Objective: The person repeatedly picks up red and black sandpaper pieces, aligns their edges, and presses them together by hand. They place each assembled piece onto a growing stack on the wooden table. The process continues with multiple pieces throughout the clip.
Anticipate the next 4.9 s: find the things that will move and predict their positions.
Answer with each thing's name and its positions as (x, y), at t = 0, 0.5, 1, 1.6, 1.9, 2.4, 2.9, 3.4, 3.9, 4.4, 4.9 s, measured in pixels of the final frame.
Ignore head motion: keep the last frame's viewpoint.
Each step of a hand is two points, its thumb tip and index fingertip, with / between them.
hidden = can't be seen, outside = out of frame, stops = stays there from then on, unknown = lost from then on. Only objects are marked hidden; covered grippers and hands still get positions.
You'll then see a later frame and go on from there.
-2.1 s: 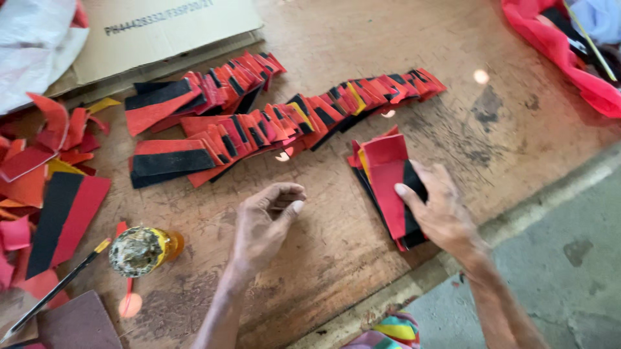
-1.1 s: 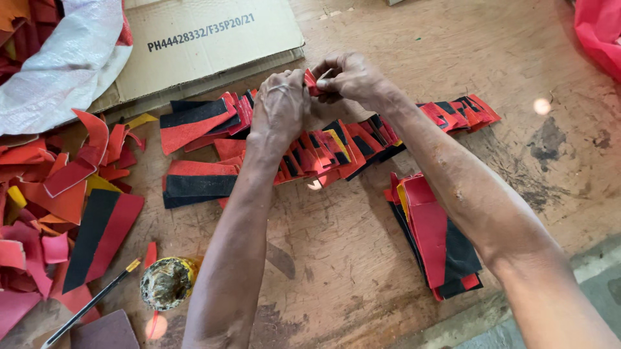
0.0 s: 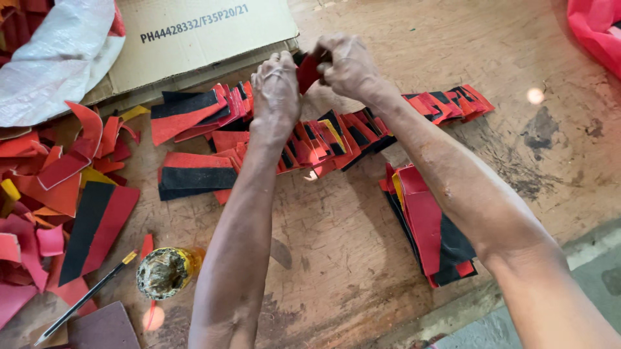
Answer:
red and black sandpaper strip: (307, 72) (305, 159) (323, 258) (323, 275) (313, 308) (319, 305) stops
small orange sandpaper piece: (320, 60) (335, 199) (339, 272) (387, 274) (377, 269) (367, 269) (365, 270) (367, 269) (363, 270) (365, 271) (363, 260)
left hand: (286, 72)/(286, 62) (267, 65)/(272, 43) (317, 259)/(334, 240) (326, 279)/(330, 258) (340, 282)/(347, 265) (341, 277)/(349, 262) (340, 276)/(349, 264) (342, 273)/(351, 265) (342, 283)/(351, 272) (342, 282)/(350, 273) (343, 271)/(351, 256)
right hand: (324, 62)/(321, 56) (361, 219)/(361, 213) (351, 280)/(340, 263) (386, 280)/(380, 255) (372, 268)/(366, 252) (362, 265)/(357, 252) (358, 265)/(354, 254) (356, 262)/(353, 252) (359, 265)/(353, 251) (360, 268)/(355, 251) (348, 270)/(344, 242)

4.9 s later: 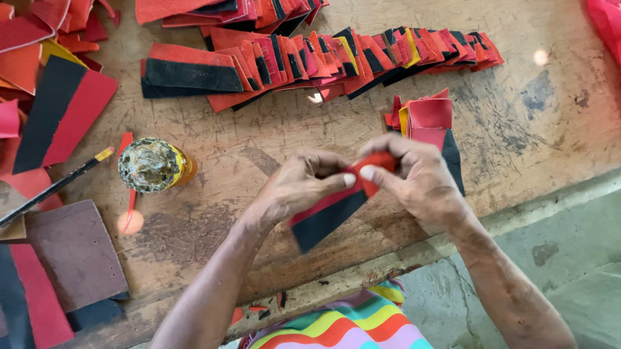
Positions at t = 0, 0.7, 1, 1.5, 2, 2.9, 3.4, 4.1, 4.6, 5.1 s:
red and black sandpaper strip: (326, 213) (384, 191) (386, 190) (388, 184) (391, 183) (389, 182) (388, 181) (387, 183) (383, 187) (380, 187)
small orange sandpaper piece: (376, 172) (337, 167) (338, 163) (343, 159) (343, 158) (343, 157) (343, 159) (339, 160) (336, 159) (334, 161)
left hand: (353, 181)/(359, 171) (353, 186)/(345, 157) (357, 180)/(346, 150) (347, 161)/(350, 148) (347, 160)/(351, 147) (355, 169)/(350, 145) (358, 170)/(353, 145) (358, 172)/(351, 146) (355, 165)/(349, 143) (352, 168)/(349, 145)
right hand: (362, 179)/(360, 152) (369, 184)/(362, 168) (371, 175)/(368, 170) (366, 175)/(370, 168) (368, 173)/(377, 166) (366, 174)/(368, 167) (366, 176)/(372, 169) (368, 172)/(369, 166) (366, 169)/(364, 165) (364, 170)/(363, 164)

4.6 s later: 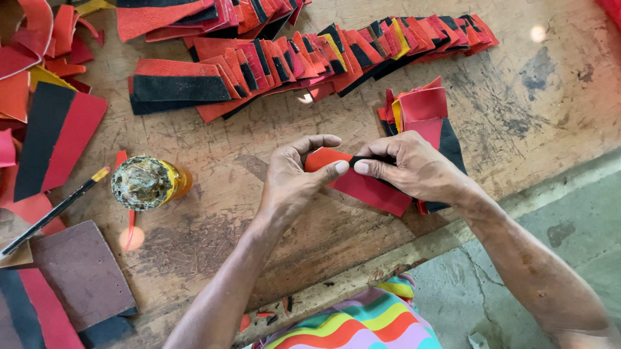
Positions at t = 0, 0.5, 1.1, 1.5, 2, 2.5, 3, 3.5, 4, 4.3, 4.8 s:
red and black sandpaper strip: (376, 185) (373, 185) (370, 184) (369, 190) (376, 195) (380, 202) (383, 205) (373, 203) (370, 201) (374, 210) (348, 218)
small orange sandpaper piece: (327, 161) (324, 162) (322, 164) (322, 169) (329, 187) (331, 183) (333, 187) (329, 181) (328, 173) (336, 179) (314, 179)
left hand: (345, 166)/(338, 144) (343, 168)/(339, 146) (342, 164)/(338, 147) (339, 167)/(342, 152) (342, 171)/(342, 174) (348, 179)/(355, 168) (352, 180)/(355, 174) (345, 176)/(350, 169) (342, 181)/(345, 147) (343, 185)/(351, 167) (332, 184)/(336, 180)
right hand: (357, 168)/(356, 164) (355, 170)/(355, 163) (353, 169)/(354, 162) (350, 174)/(349, 165) (356, 179)/(362, 178) (354, 178)/(352, 176) (364, 181)/(368, 181) (360, 192)/(360, 184) (357, 191)/(363, 180) (354, 197)/(357, 187) (341, 220)/(341, 198)

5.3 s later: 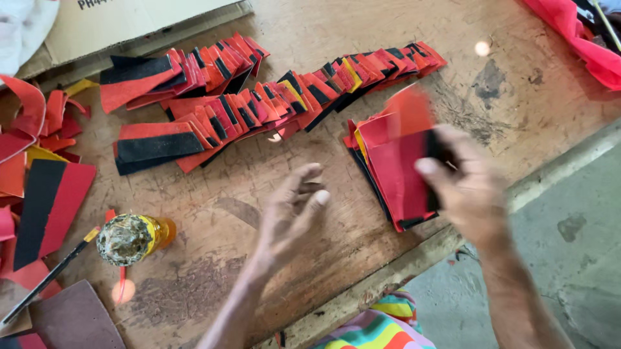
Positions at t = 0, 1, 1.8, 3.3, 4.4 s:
red and black sandpaper strip: (419, 174) (391, 169) stops
small orange sandpaper piece: (409, 111) (380, 130) stops
red and black sandpaper strip: hidden hidden (250, 26) (309, 228) (306, 256)
pointed orange sandpaper piece: hidden hidden (255, 8) (341, 256) (353, 220)
left hand: (327, 199)/(319, 169) (275, 64)/(231, 4) (238, 31)/(237, 6) (305, 238)/(300, 206) (321, 228)/(330, 217)
right hand: (415, 166)/(430, 130) (284, 26)/(290, 34) (268, 15)/(262, 13) (356, 256)/(333, 238) (338, 220)/(335, 211)

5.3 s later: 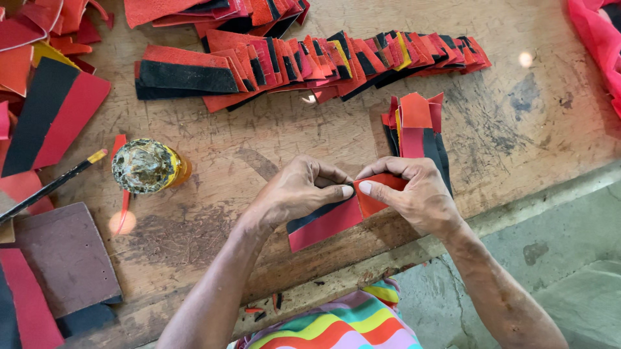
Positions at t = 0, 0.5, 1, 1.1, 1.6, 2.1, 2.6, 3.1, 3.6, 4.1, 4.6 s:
red and black sandpaper strip: (323, 219) (325, 220) (322, 224) (323, 222) (321, 225) (328, 218) (384, 193) (385, 198) (387, 202) (384, 208) (384, 208)
pointed orange sandpaper piece: (379, 192) (380, 192) (377, 198) (379, 197) (374, 198) (377, 165) (333, 152) (333, 189) (335, 193) (333, 197) (333, 200)
left hand: (347, 192)/(352, 188) (350, 201)/(353, 181) (350, 204)/(353, 186) (348, 203)/(353, 187) (346, 203)/(349, 184) (351, 178)/(353, 163) (346, 171)/(343, 154) (349, 195)/(348, 178) stops
right hand: (362, 188)/(361, 181) (365, 193)/(360, 176) (365, 195)/(361, 185) (365, 195)/(362, 184) (359, 196)/(359, 186) (364, 186)/(378, 131) (370, 185)/(369, 168) (371, 197)/(365, 182) (369, 193)/(361, 182) (366, 197)/(358, 191) (364, 197)/(360, 188)

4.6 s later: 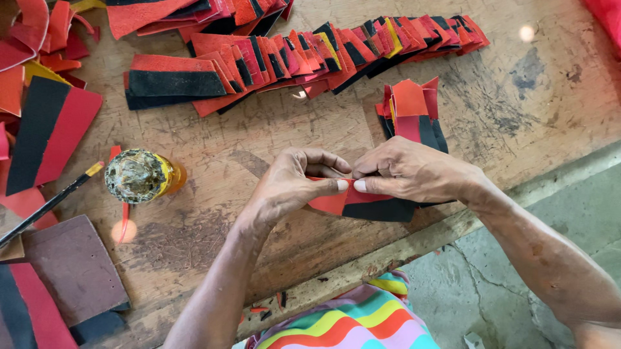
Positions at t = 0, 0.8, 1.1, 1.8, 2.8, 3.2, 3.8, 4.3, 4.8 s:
red and black sandpaper strip: (379, 201) (380, 206) (377, 201) (384, 204) (390, 206) (378, 209) (477, 181) (463, 149) (463, 149)
pointed orange sandpaper piece: (328, 196) (328, 192) (328, 192) (331, 188) (337, 183) (331, 183) (468, 95) (447, 86) (447, 86)
left hand: (343, 188)/(345, 170) (346, 185)/(346, 173) (343, 186)/(343, 168) (346, 181)/(345, 177) (350, 197)/(347, 181) (349, 192)/(351, 179) (340, 151)/(333, 122) (424, 179)/(383, 121) (374, 99)/(358, 49)
right hand: (358, 191)/(354, 183) (352, 192)/(372, 187) (360, 201)/(375, 187) (364, 185)/(370, 185) (364, 202)/(364, 192) (358, 199)/(372, 191) (475, 160)/(482, 137) (454, 137)/(460, 100) (454, 91)/(457, 53)

